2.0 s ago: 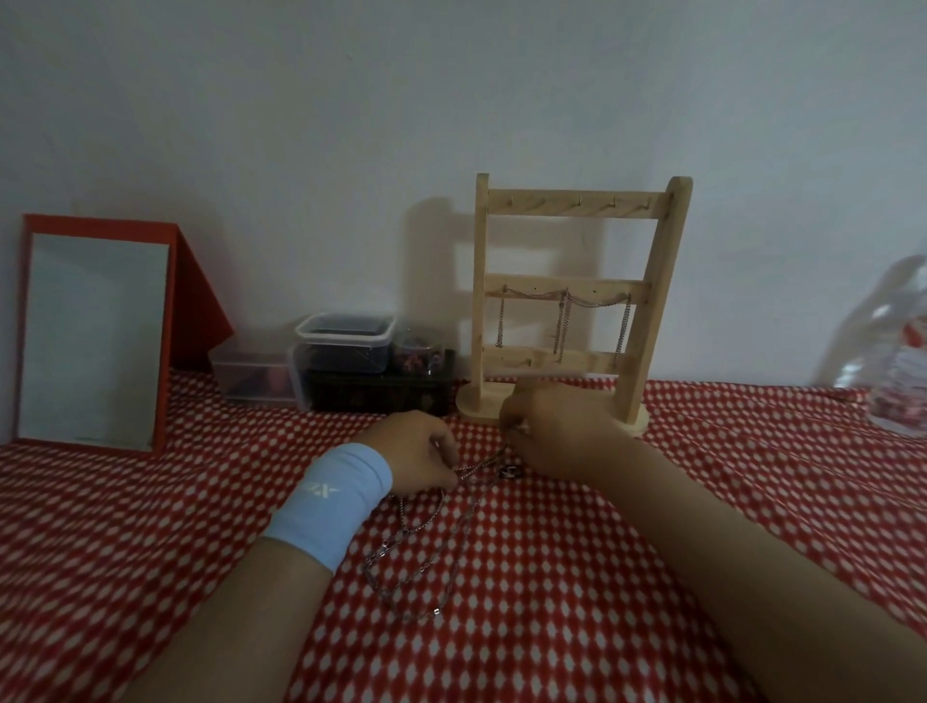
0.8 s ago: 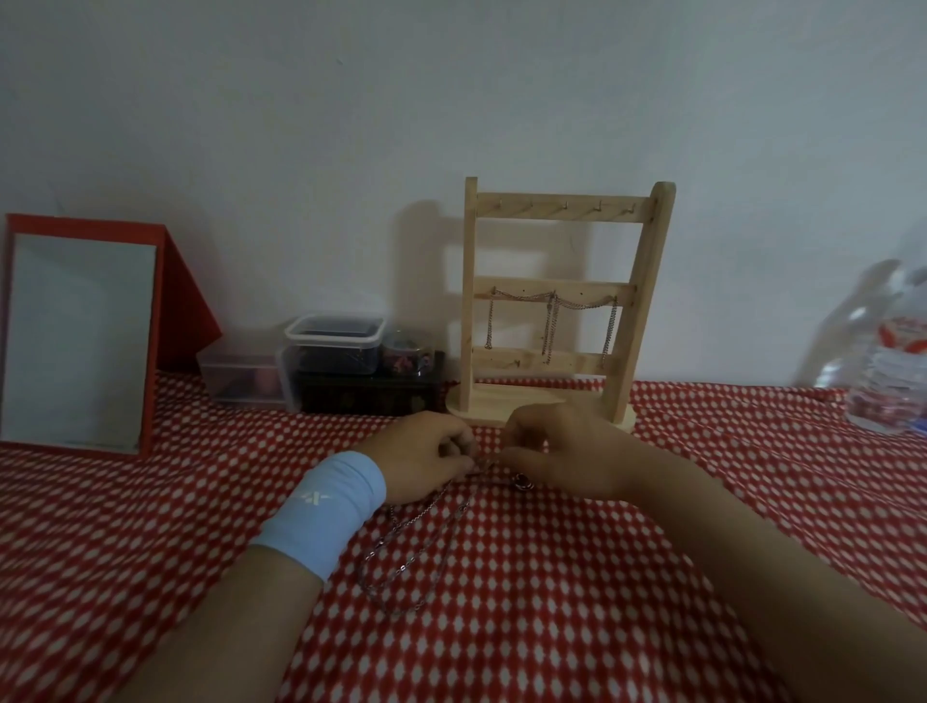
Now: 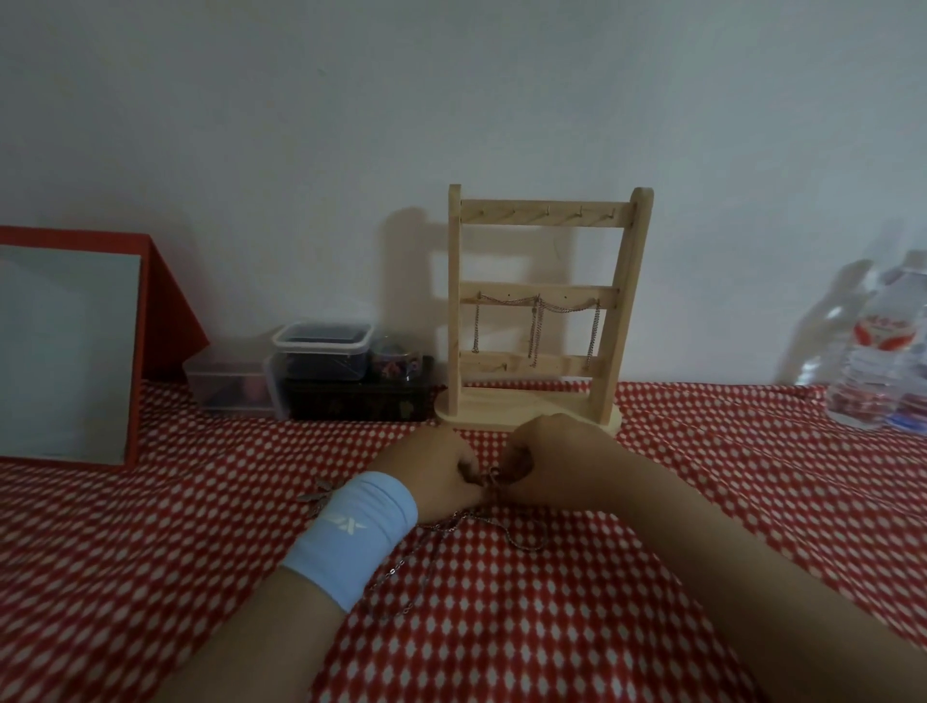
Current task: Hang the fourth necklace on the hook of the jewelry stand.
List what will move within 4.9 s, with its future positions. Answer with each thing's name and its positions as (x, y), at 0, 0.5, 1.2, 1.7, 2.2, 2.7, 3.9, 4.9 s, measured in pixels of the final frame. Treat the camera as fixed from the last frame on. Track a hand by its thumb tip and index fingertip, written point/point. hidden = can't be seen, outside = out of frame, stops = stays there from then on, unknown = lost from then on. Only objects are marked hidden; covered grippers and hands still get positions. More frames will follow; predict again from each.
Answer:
chain necklace with ring pendant: (490, 490) (512, 480) (502, 490) (492, 452) (534, 441) (586, 467) (517, 433) (528, 445)
chain necklace with leaf pendant: (406, 548) (342, 499) (399, 559) (407, 536) (455, 516) (456, 515) (431, 484) (356, 501)
left hand: (490, 487)/(475, 496) (512, 487)/(491, 496) (490, 500)/(489, 506) (491, 415)/(499, 423) (528, 447)/(524, 448) (540, 477)/(528, 515) (478, 409)/(476, 431) (509, 447)/(538, 451)
right hand: (495, 490)/(501, 475) (520, 487)/(511, 451) (511, 443)/(517, 448) (499, 432)/(473, 426) (552, 417)/(550, 426) (634, 391)/(642, 409) (544, 426)/(553, 455) (545, 420)/(547, 443)

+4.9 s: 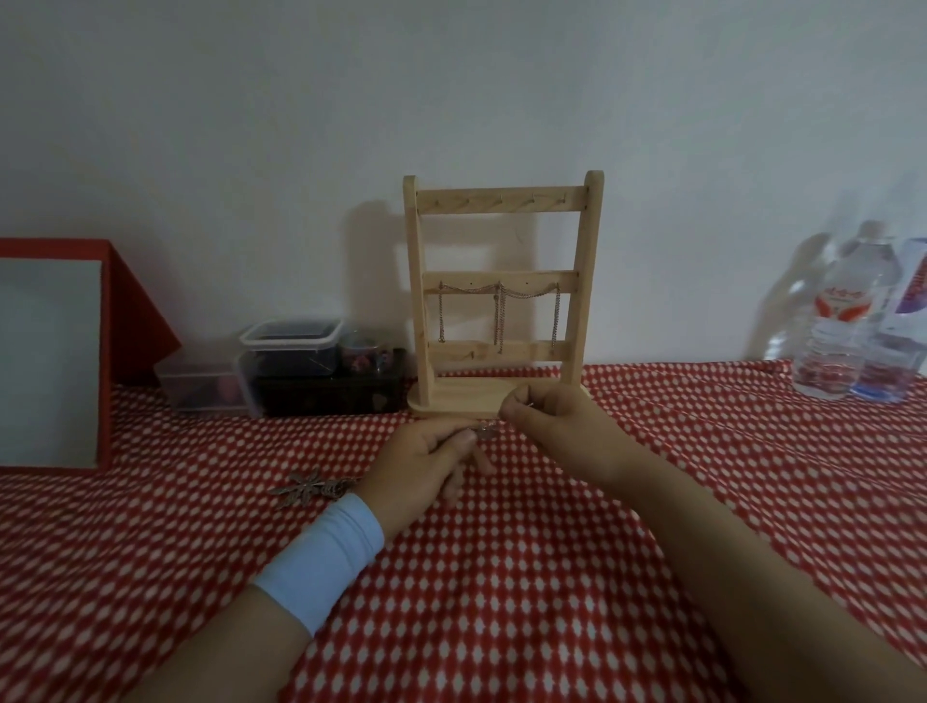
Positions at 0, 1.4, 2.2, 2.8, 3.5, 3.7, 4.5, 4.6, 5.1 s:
chain necklace with ring pendant: (488, 429) (480, 428) (482, 431) (475, 424) (481, 419) (479, 427) (547, 460) (549, 467) (487, 503)
chain necklace with leaf pendant: (319, 490) (311, 488) (313, 490) (309, 490) (310, 490) (310, 489) (457, 465) (452, 502) (303, 478)
left hand: (469, 432)/(498, 434) (458, 423)/(475, 438) (466, 424)/(481, 434) (446, 412)/(456, 415) (478, 425)/(489, 424) (474, 433)/(480, 433) (454, 467)/(462, 464) (450, 500)/(458, 502) (479, 500)/(482, 492)
right hand: (504, 403)/(505, 426) (496, 418)/(495, 433) (487, 428)/(489, 437) (492, 415)/(493, 443) (495, 410)/(492, 435) (485, 421)/(488, 444) (482, 461)/(482, 461) (490, 495)/(486, 490) (489, 508)/(477, 493)

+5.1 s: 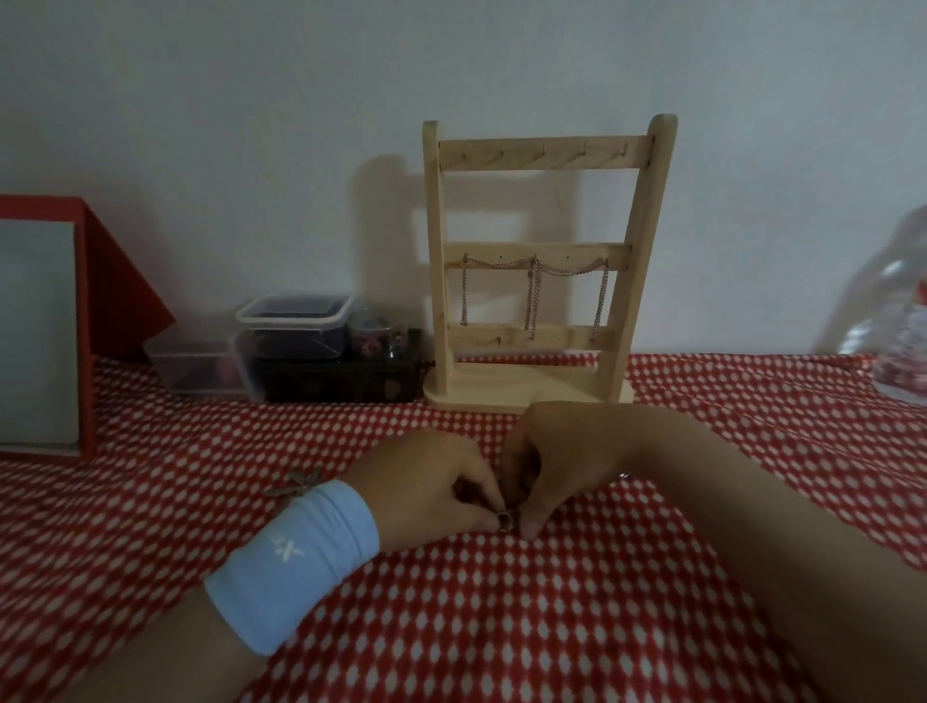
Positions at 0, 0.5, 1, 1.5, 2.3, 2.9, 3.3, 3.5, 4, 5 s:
chain necklace with ring pendant: (514, 519) (481, 415) (468, 414) (482, 449) (502, 465) (470, 416) (486, 461) (485, 462) (485, 464) (507, 408)
chain necklace with leaf pendant: (300, 484) (296, 482) (298, 489) (294, 489) (294, 490) (297, 490) (298, 491) (295, 484) (300, 488) (428, 479)
left hand: (506, 516)/(508, 505) (464, 418)/(468, 403) (458, 420)/(460, 403) (462, 422)/(449, 395) (444, 424)/(464, 431) (451, 405)/(468, 402) (453, 411)/(465, 409) (451, 412)/(470, 420) (451, 409)/(472, 425) (466, 414)/(488, 420)
right hand: (516, 526)/(503, 506) (484, 412)/(479, 419) (475, 404)/(467, 411) (471, 407)/(466, 412) (473, 410)/(479, 443) (469, 401)/(468, 430) (464, 409)/(461, 421) (455, 413)/(457, 423) (462, 422)/(461, 404) (497, 368)/(506, 389)

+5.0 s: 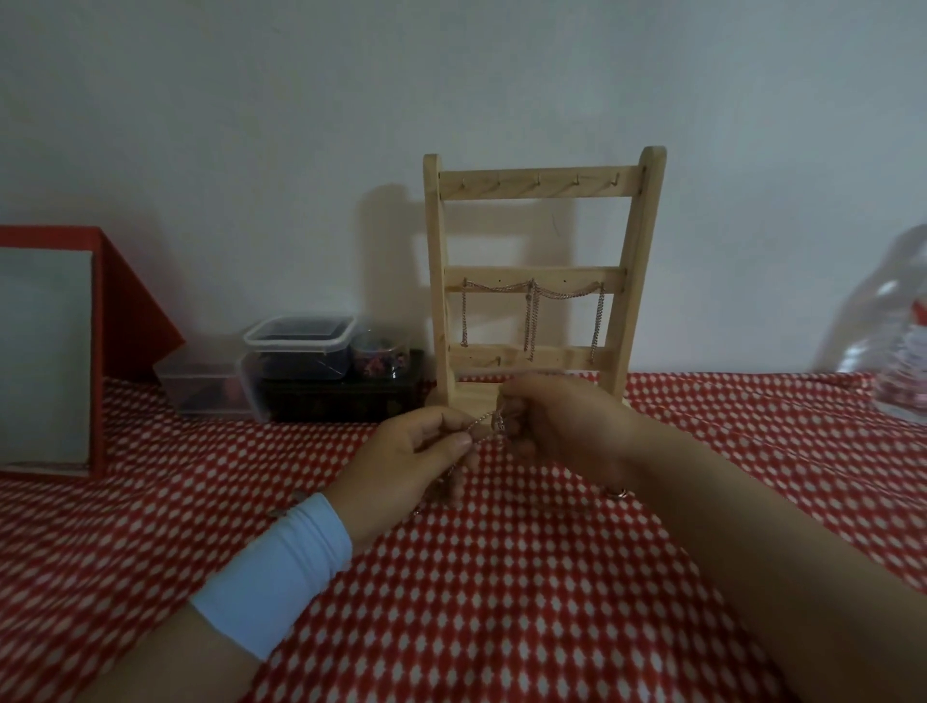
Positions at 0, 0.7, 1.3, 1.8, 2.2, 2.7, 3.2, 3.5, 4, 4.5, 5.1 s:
chain necklace with ring pendant: (505, 429) (505, 475) (385, 474) (399, 502) (430, 434) (452, 434) (458, 454) (460, 464) (454, 433) (451, 420) (495, 431)
chain necklace with leaf pendant: (427, 500) (340, 512) (309, 512) (343, 503) (375, 494) (415, 463) (396, 504) (418, 496) (406, 497) (418, 496) (391, 530)
left hand: (465, 435)/(487, 442) (396, 447)/(386, 476) (331, 466)/(325, 489) (390, 497)/(401, 465) (428, 429)/(447, 422) (440, 418)/(451, 427) (445, 438)/(457, 425) (451, 442)/(456, 447) (423, 406)/(431, 413) (446, 437)/(434, 423) (447, 433)/(469, 456)
right hand: (496, 390)/(504, 411) (578, 299)/(583, 329) (566, 426)/(583, 426) (427, 493)/(423, 481) (452, 414)/(452, 435) (462, 413)/(456, 437) (467, 421)/(455, 442) (463, 427)/(457, 449) (469, 417)/(481, 442) (473, 397)/(470, 420) (510, 363)/(501, 386)

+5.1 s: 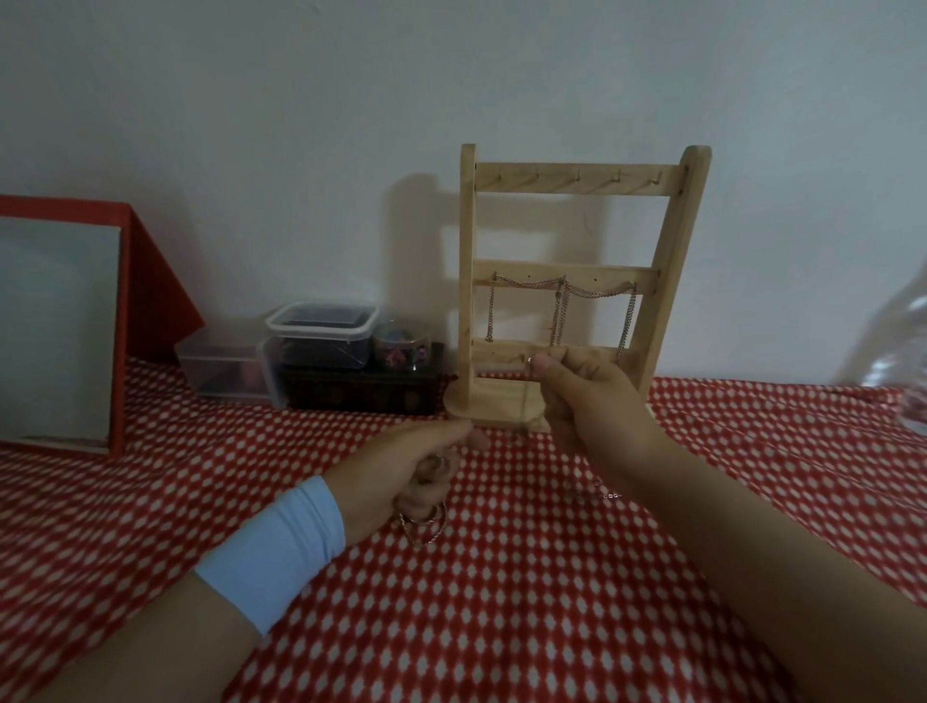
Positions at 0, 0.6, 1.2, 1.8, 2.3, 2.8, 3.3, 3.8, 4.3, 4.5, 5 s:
chain necklace with ring pendant: (521, 428) (501, 491) (481, 522) (489, 562) (673, 421) (655, 391) (735, 377) (706, 218) (686, 250) (673, 270) (641, 304)
chain necklace with leaf pendant: (422, 522) (400, 508) (378, 494) (378, 504) stops
left hand: (473, 427)/(493, 452) (508, 431)/(525, 420) (429, 389)/(446, 389) (485, 247)/(479, 283) (584, 180)/(574, 152) (653, 208)/(679, 152) (621, 234)/(606, 276) (580, 148)/(593, 176) (578, 228)/(590, 256) (599, 264)/(604, 285) (595, 349)/(593, 343)
right hand: (539, 359)/(529, 382) (505, 390)/(508, 414) (568, 392)/(540, 390) (576, 343)/(556, 342) (646, 213)/(607, 230) (632, 179)/(640, 150) (667, 227)/(636, 273) (699, 151)/(678, 186) (653, 238)/(648, 250) (634, 293)/(627, 287) (604, 347)/(591, 351)

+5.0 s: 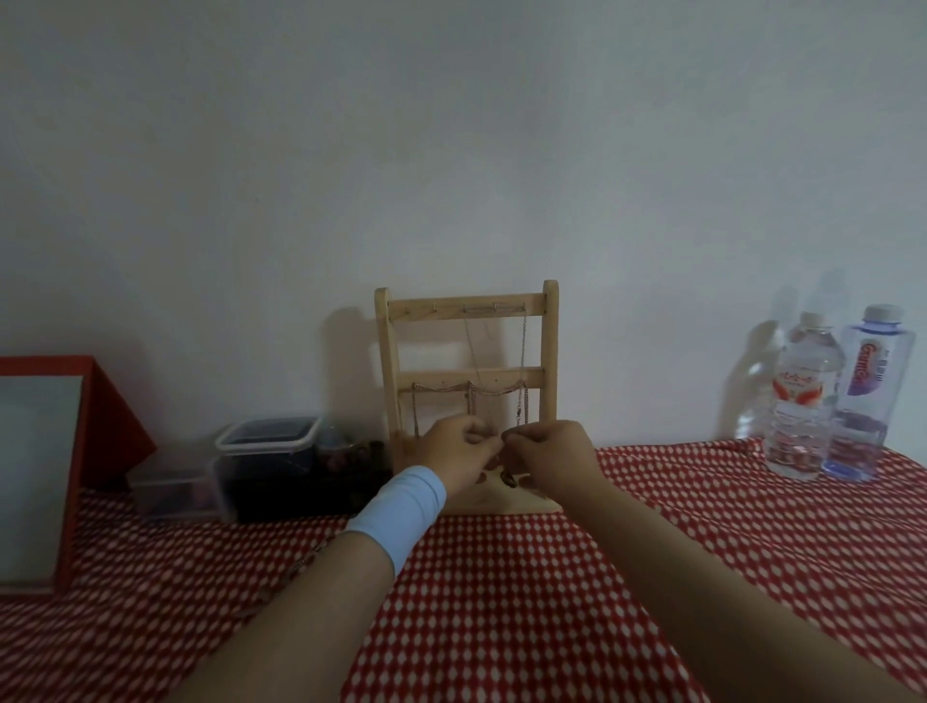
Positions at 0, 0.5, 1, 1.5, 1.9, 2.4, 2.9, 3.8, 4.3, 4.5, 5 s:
chain necklace with ring pendant: (504, 413) (482, 424) stops
chain necklace with leaf pendant: (282, 587) (282, 587) (245, 632) (273, 632) (232, 636) (370, 567) (463, 510) (406, 549) (417, 472) (430, 468) (412, 469)
left hand: (499, 439)/(500, 433) (392, 490)/(403, 490) (306, 584)/(301, 588) (306, 627)/(308, 595) (310, 571)/(311, 559) (388, 469)/(402, 468) (417, 405)/(410, 430) (429, 419)/(444, 423) (323, 282)/(323, 315) (258, 275)/(262, 300) (287, 259)/(296, 275)
right hand: (510, 436)/(501, 440) (429, 503)/(428, 512) (324, 598)/(334, 582) (399, 552)/(407, 527) (329, 560)/(336, 564) (386, 492)/(380, 494) (500, 437)/(474, 453) (404, 397)/(404, 383) (470, 384)/(494, 408) (493, 345)/(503, 373) (487, 314)/(484, 348)

